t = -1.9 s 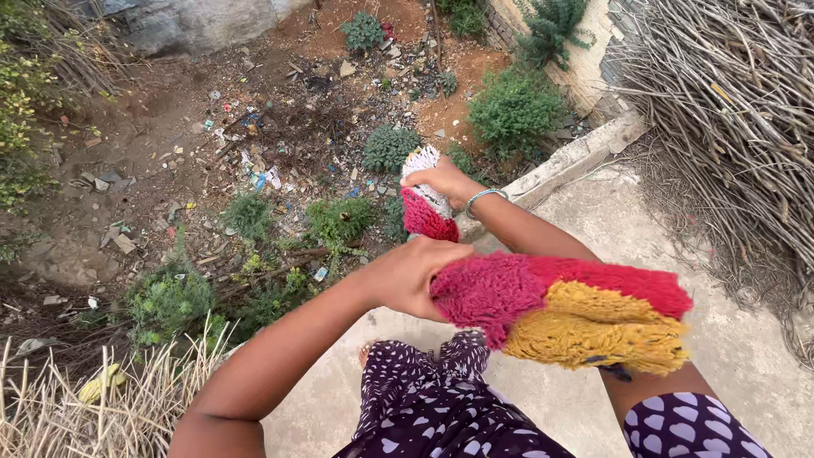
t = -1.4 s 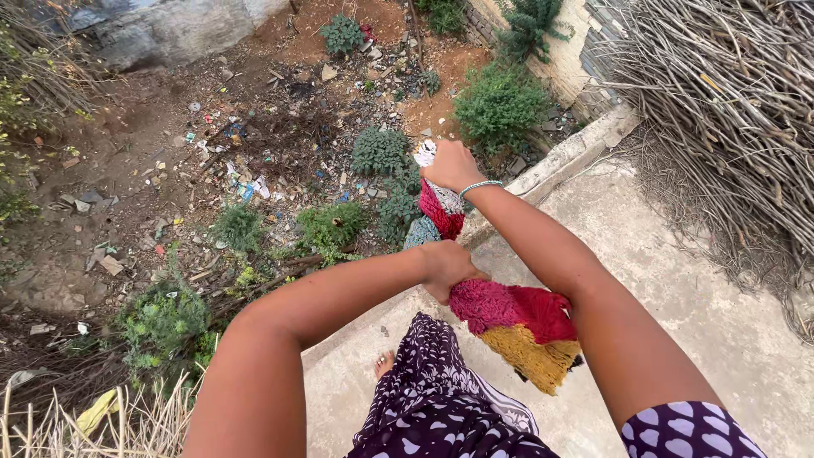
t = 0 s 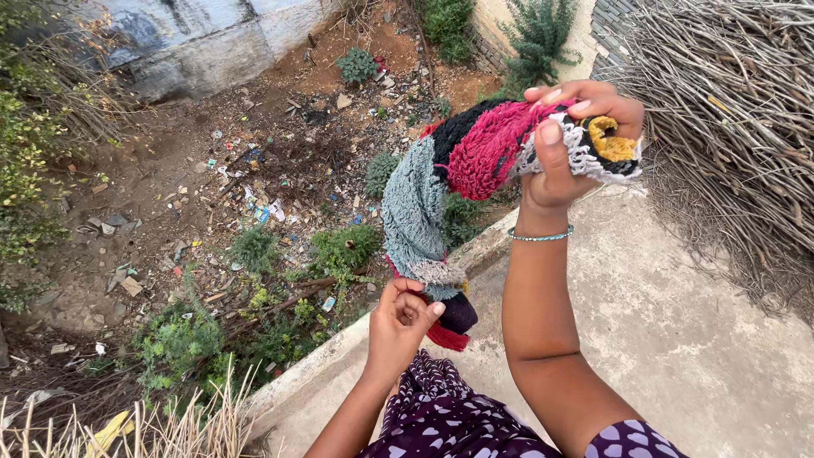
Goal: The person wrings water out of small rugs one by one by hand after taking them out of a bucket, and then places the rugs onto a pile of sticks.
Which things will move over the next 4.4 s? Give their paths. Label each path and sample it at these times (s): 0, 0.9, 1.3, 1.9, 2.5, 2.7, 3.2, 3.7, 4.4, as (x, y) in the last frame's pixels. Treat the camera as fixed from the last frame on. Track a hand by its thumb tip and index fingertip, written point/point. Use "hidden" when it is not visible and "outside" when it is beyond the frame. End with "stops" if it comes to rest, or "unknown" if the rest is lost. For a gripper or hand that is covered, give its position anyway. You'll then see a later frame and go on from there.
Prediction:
multicolored shaggy patchwork rug: (422, 191) (472, 240) (415, 216) (416, 231) (531, 273) (534, 274) (486, 247) (529, 283) (533, 293)
left hand: (425, 287)/(417, 286) (381, 229)/(407, 211) (372, 218)/(377, 180) (453, 313)/(459, 251) (518, 297)/(548, 274) (525, 296)/(547, 275) (531, 291)/(559, 272) (509, 293)/(521, 278) (529, 291)/(540, 260)
right hand: (548, 123)/(586, 109) (576, 239)/(583, 222) (565, 181)/(550, 187) (454, 142)/(466, 137) (438, 177)/(454, 166) (454, 178)/(466, 170) (463, 191)/(472, 186) (457, 173)/(465, 144) (451, 154)/(462, 155)

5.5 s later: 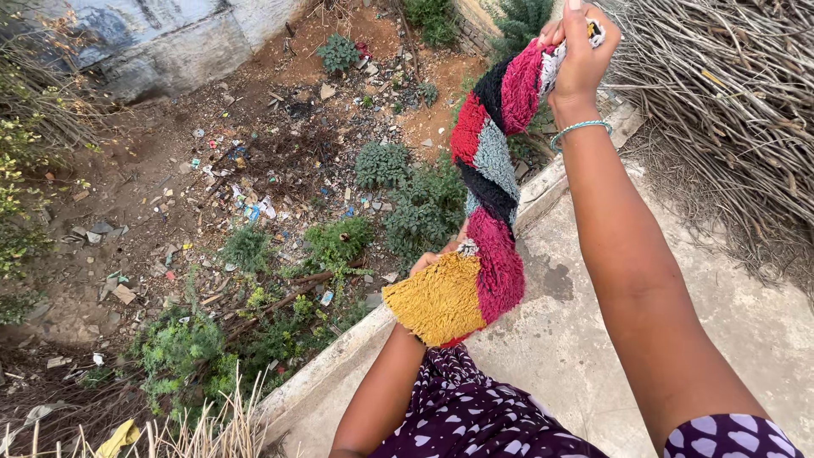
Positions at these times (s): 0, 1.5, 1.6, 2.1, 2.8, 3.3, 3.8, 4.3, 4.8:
multicolored shaggy patchwork rug: (490, 197) (386, 243) (384, 247) (417, 202) (450, 253) (551, 274) (525, 265) (377, 215) (420, 235)
left hand: (474, 267)/(477, 260) (409, 220)/(399, 239) (414, 220)/(409, 238) (375, 208)/(381, 182) (505, 315)/(506, 277) (511, 317)/(521, 299) (499, 305)/(503, 290) (426, 239)/(417, 223) (428, 283)/(432, 244)
right hand: (574, 10)/(581, 11) (401, 260)/(417, 267) (405, 272)/(421, 279) (614, 146)/(592, 172) (477, 164)/(482, 177) (431, 163)/(440, 169) (432, 154)/(442, 161) (474, 192)/(474, 193) (432, 203)/(434, 201)

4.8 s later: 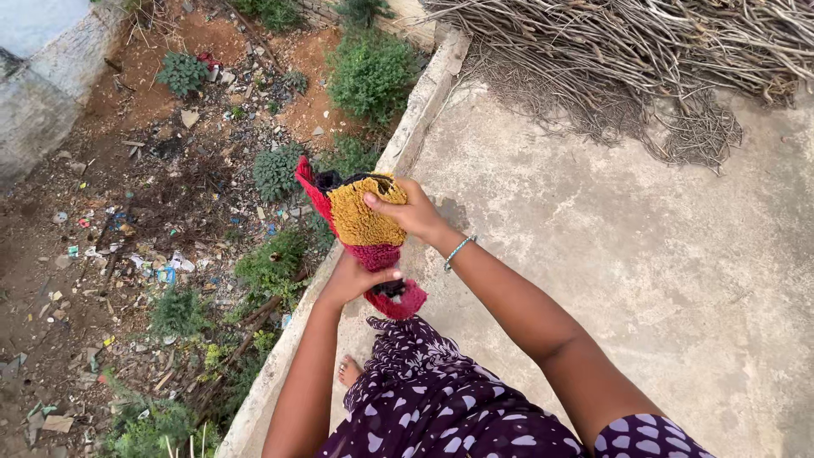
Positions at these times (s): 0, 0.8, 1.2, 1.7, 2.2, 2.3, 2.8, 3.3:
multicolored shaggy patchwork rug: (369, 235) (344, 293) (332, 350) outside outside outside outside outside
left hand: (396, 276)/(384, 238) (295, 285)/(241, 282) (283, 377)/(264, 395) outside outside outside outside outside
right hand: (366, 201)/(368, 197) (367, 255)/(338, 205) (380, 296)/(317, 237) outside/(157, 438) outside outside outside outside

